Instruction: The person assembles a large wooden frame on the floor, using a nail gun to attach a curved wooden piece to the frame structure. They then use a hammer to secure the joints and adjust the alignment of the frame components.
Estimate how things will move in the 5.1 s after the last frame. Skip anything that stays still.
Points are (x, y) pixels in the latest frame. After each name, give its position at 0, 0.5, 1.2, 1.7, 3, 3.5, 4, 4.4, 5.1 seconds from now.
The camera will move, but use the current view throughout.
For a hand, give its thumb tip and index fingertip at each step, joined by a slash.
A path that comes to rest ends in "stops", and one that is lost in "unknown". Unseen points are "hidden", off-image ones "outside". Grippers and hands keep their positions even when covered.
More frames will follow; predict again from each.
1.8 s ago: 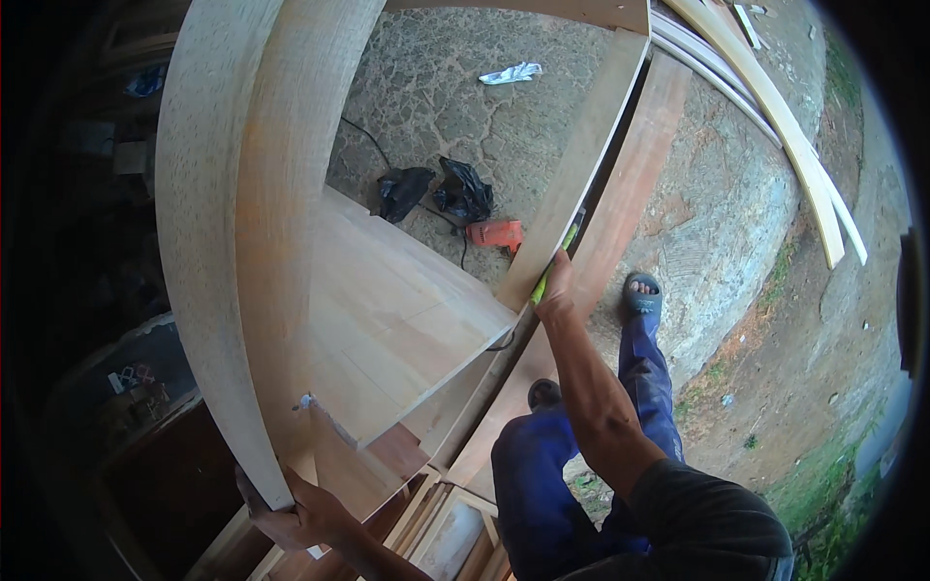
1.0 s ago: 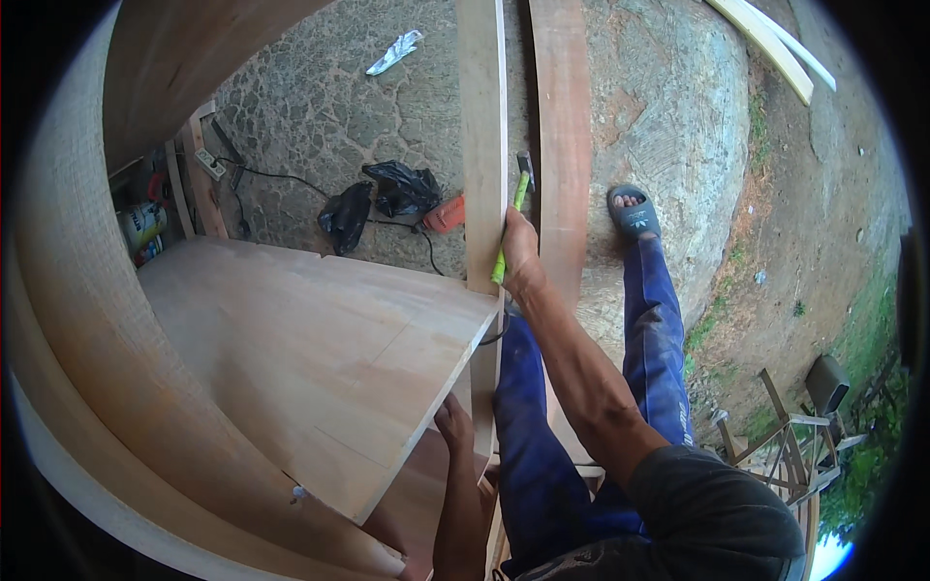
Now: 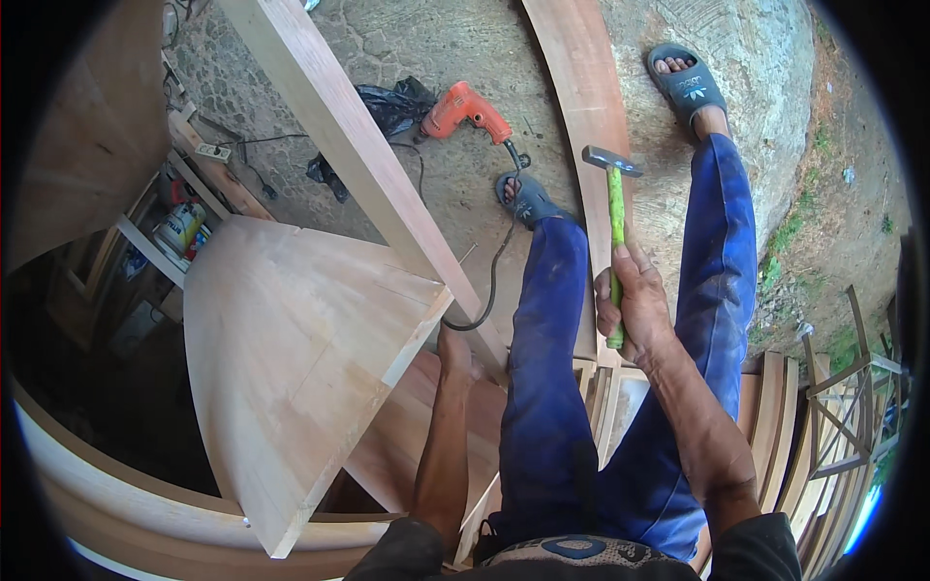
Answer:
hammer with green handle: (616, 225) (546, 271) (618, 213) (535, 287) (632, 204) (539, 271) (537, 290) (563, 256) (666, 199)
left hand: (443, 304)/(464, 304) (442, 317)/(459, 325) (439, 318)/(458, 328) (445, 314)/(461, 330) (441, 313)/(456, 324) (443, 318)/(454, 338) stops
right hand: (613, 254)/(604, 229) (585, 292)/(564, 269) (624, 255)/(612, 232) (581, 300)/(565, 275) (624, 248)/(615, 227) (603, 275)/(593, 252) (611, 267)/(603, 243) (624, 260)/(615, 237) (631, 237)/(625, 222)

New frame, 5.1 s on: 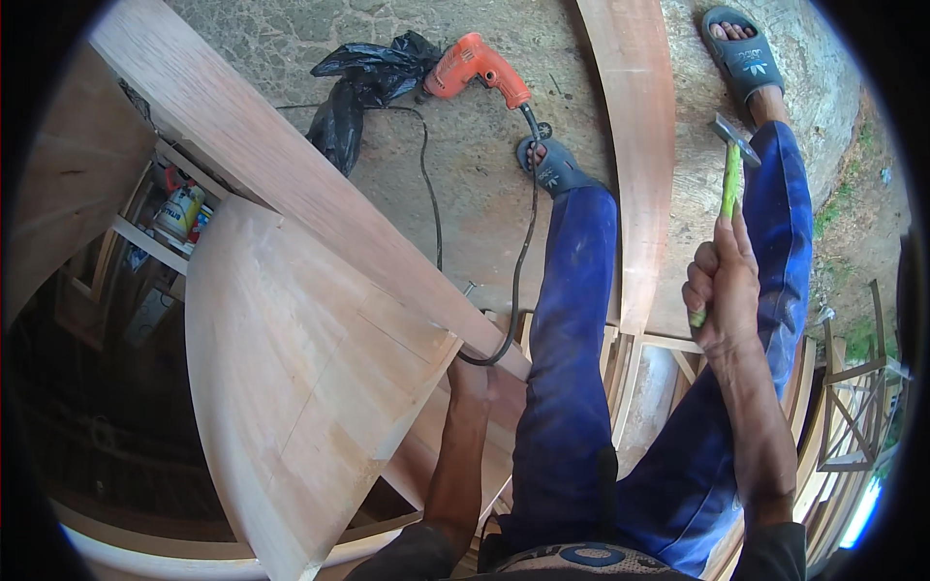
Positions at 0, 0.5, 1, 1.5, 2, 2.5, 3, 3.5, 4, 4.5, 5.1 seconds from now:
hammer with green handle: (728, 203) (665, 220) (559, 314) (682, 189) (670, 180) (566, 288) (580, 305) (640, 176) (544, 126) (593, 59) outside
orange corded electric drill: (474, 64) (474, 64) (474, 64) (474, 64) (474, 64) (474, 64) (474, 64) (474, 64) (474, 64) (503, 45) (522, 45)
large wooden frame with center divider: (305, 366) (306, 371) (302, 371) (300, 375) (302, 380) (301, 369) (308, 365) (310, 347) (323, 327) (335, 305) (354, 295)
left hand: (462, 322)/(474, 341) (463, 320)/(477, 340) (468, 320)/(488, 334) (466, 326)/(485, 342) (461, 325)/(479, 342) (461, 322)/(476, 342) (465, 322)/(477, 332) (476, 299)/(484, 291) (472, 297)/(478, 284) (490, 250)/(500, 241) (503, 233)/(507, 232)
right hand: (687, 249)/(676, 222) (675, 283)/(658, 243) (656, 279)/(640, 242) (693, 232)/(681, 199) (671, 247)/(651, 210) (650, 275)/(626, 237) (632, 355)/(602, 295) (616, 226)/(623, 218) (530, 167)/(534, 154) (581, 105)/(585, 98) (655, 10)/(672, 3)

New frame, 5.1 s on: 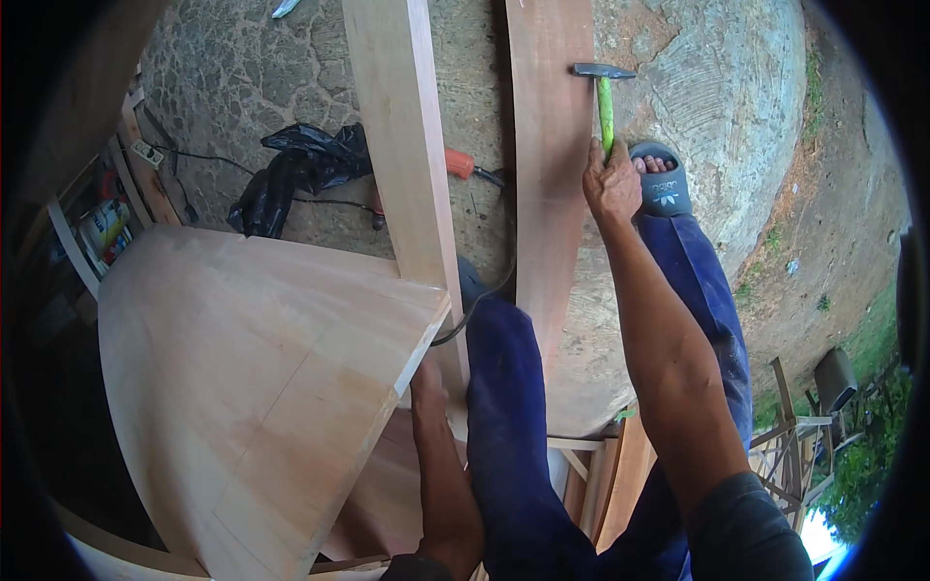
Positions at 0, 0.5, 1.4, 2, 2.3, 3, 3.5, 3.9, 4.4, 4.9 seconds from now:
orange corded electric drill: (456, 164) (524, 126) (665, 68) (694, 68) (709, 77) stops
large wooden frame with center divider: (254, 378) (271, 379) (249, 349) (270, 360) (272, 348) (293, 355) (303, 321) (321, 325) (335, 299) (396, 298)
left hand: (402, 340)/(405, 338) (397, 355)/(402, 354) (403, 319)/(404, 323) (410, 315)/(406, 316) (425, 312)/(421, 310) outside outside/(320, 572) outside (384, 556)/(340, 553) (460, 576)/outside
right hand: (586, 145)/(603, 138) (450, 182)/(448, 152) (653, 138)/(659, 128) (670, 127)/(674, 137) (493, 268)/(476, 282) (475, 258)/(450, 270) (474, 250)/(457, 262) (475, 245)/(454, 260) (473, 217)/(452, 232) (537, 209)/(510, 222)

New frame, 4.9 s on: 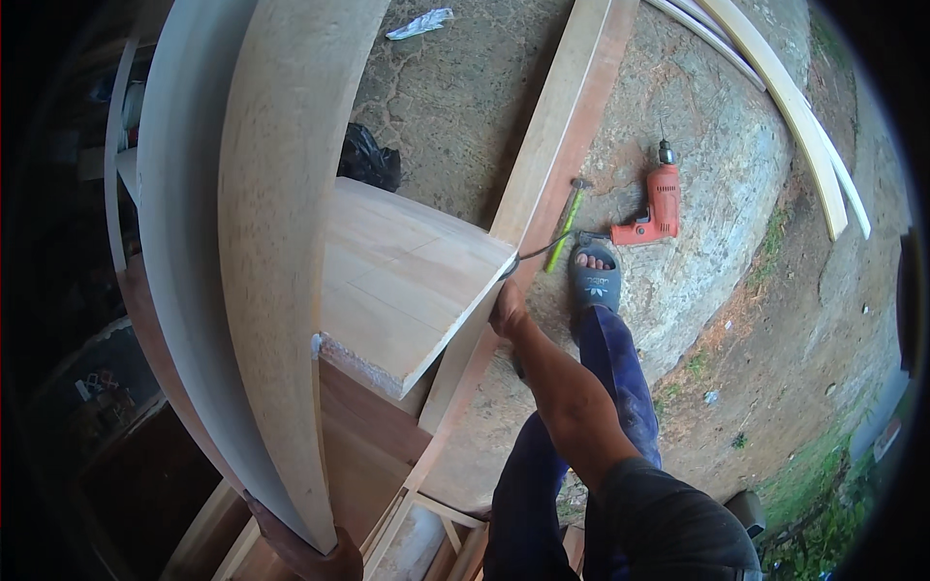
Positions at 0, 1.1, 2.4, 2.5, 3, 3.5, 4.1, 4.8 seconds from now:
large wooden frame with center divider: (378, 269) (278, 223) (191, 200) (188, 197) (180, 200) (185, 205) (186, 199) (231, 210)
left hand: (320, 514)/(259, 500) (383, 494)/(325, 472) (372, 427)/(389, 435) (368, 426)/(393, 437) (375, 424)/(398, 432) (368, 429)/(397, 433) (379, 430)/(399, 432) (374, 434)/(394, 445)
right hand: (501, 273)/(476, 275) (580, 270)/(588, 270) (540, 44)/(608, 7) (527, 35)/(607, 6) (518, 32)/(604, 3) (528, 30)/outside (516, 33)/(609, 0) (464, 33)/outside

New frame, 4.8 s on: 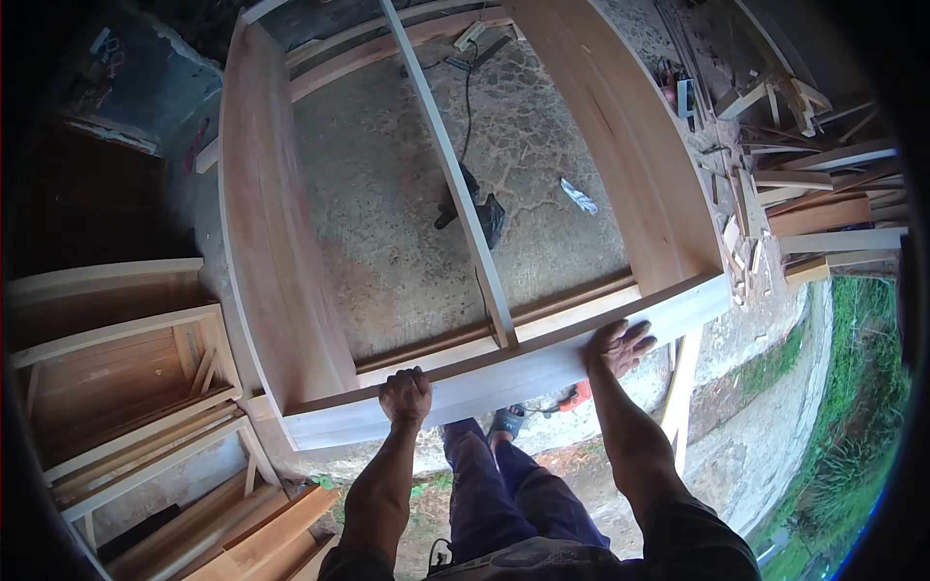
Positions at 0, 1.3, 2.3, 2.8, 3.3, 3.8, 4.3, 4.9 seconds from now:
orange corded electric drill: (577, 395) (577, 395) (582, 384) (578, 394) (503, 431) (469, 426) (447, 331) (407, 334)
large wooden frame with center divider: (459, 189) (469, 232) stops
left hand: (417, 372)/(413, 385) (428, 469)/(432, 460) (458, 465)/(463, 450) (468, 471)/(467, 459) (477, 479)/(474, 470) (367, 467)/(361, 455) (411, 357)/(404, 358) (419, 356)/(414, 362)
right hand: (625, 319)/(650, 327) (505, 414)/(506, 411) (558, 400)/(560, 404) (570, 414)/(567, 410) (515, 452)/(513, 451) (473, 413)/(473, 411) (471, 387)/(474, 383) (434, 400)/(439, 391)

